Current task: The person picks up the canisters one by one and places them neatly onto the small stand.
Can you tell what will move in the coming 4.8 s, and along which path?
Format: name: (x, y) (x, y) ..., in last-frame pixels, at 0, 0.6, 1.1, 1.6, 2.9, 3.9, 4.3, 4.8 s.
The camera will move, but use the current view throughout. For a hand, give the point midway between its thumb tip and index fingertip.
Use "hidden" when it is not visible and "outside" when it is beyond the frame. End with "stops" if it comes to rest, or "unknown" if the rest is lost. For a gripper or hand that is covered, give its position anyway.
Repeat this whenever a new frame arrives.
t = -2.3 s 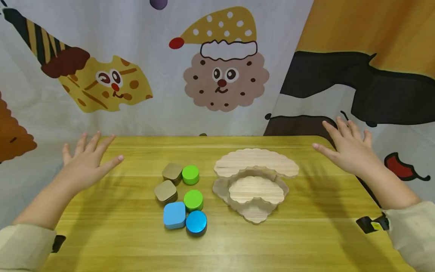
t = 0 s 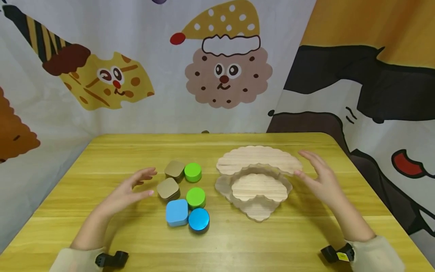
gold square canister: (169, 190) (169, 190) (169, 190) (168, 190) (161, 177) (189, 167) (203, 163) (230, 161)
left hand: (154, 180) (159, 186) (163, 188) (167, 189) (160, 176) (188, 167) (204, 163) (231, 160)

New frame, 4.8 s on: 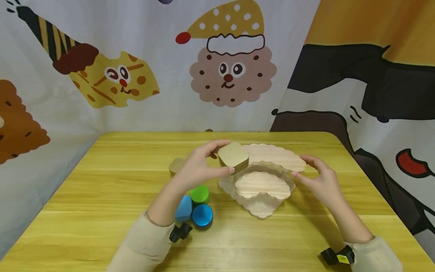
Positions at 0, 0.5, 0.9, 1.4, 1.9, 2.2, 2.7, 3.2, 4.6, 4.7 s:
gold square canister: (234, 158) (259, 152) (275, 151) (287, 153) (293, 153) (294, 152) (295, 154) stops
left hand: (234, 157) (260, 151) (276, 149) (289, 151) (296, 151) (296, 150) (298, 153) (298, 153) (262, 185) (252, 187)

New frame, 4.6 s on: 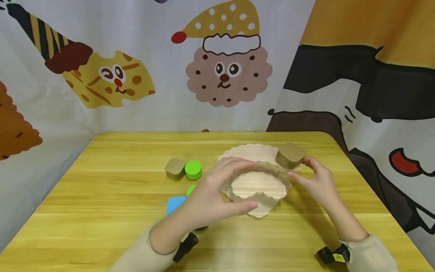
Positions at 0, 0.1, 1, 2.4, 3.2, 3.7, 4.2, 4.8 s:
light blue square canister: (175, 206) (175, 206) (175, 206) (178, 210) (176, 209) (175, 198) (179, 187) (196, 177)
left hand: (258, 185) (248, 187) (189, 199) (178, 206) (178, 209) (175, 198) (180, 187) (197, 176)

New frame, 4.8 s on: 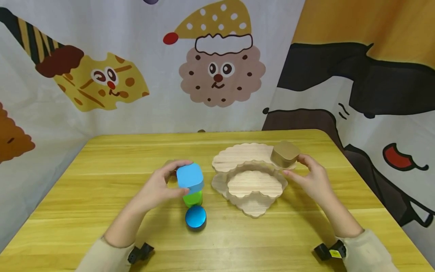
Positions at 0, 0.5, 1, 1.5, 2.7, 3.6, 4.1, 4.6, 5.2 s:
light blue square canister: (190, 178) (204, 166) (222, 153) (241, 144) (260, 145) stops
left hand: (192, 177) (205, 165) (223, 151) (243, 142) (263, 142) (262, 143) (256, 138) (234, 130) (205, 145)

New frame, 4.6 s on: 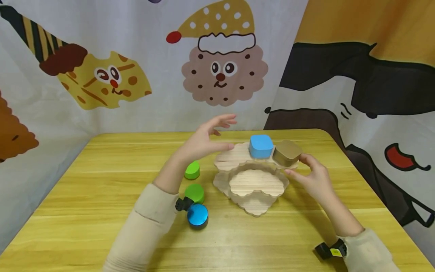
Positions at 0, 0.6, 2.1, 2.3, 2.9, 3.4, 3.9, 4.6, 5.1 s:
green round canister: (194, 194) (194, 194) (194, 194) (194, 194) (194, 194) (194, 194) (196, 188) (198, 176) (206, 163)
left hand: (237, 130) (208, 144) (192, 188) (193, 191) (194, 193) (195, 193) (197, 187) (199, 175) (209, 162)

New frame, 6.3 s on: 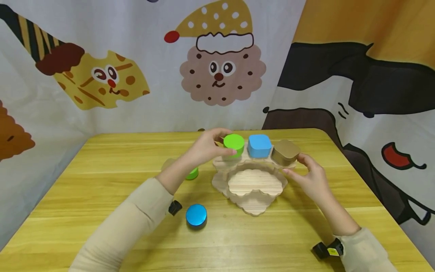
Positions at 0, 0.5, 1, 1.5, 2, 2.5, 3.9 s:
left hand: (236, 143) (240, 143) (240, 145) (240, 144) (232, 142) (221, 161) (199, 212)

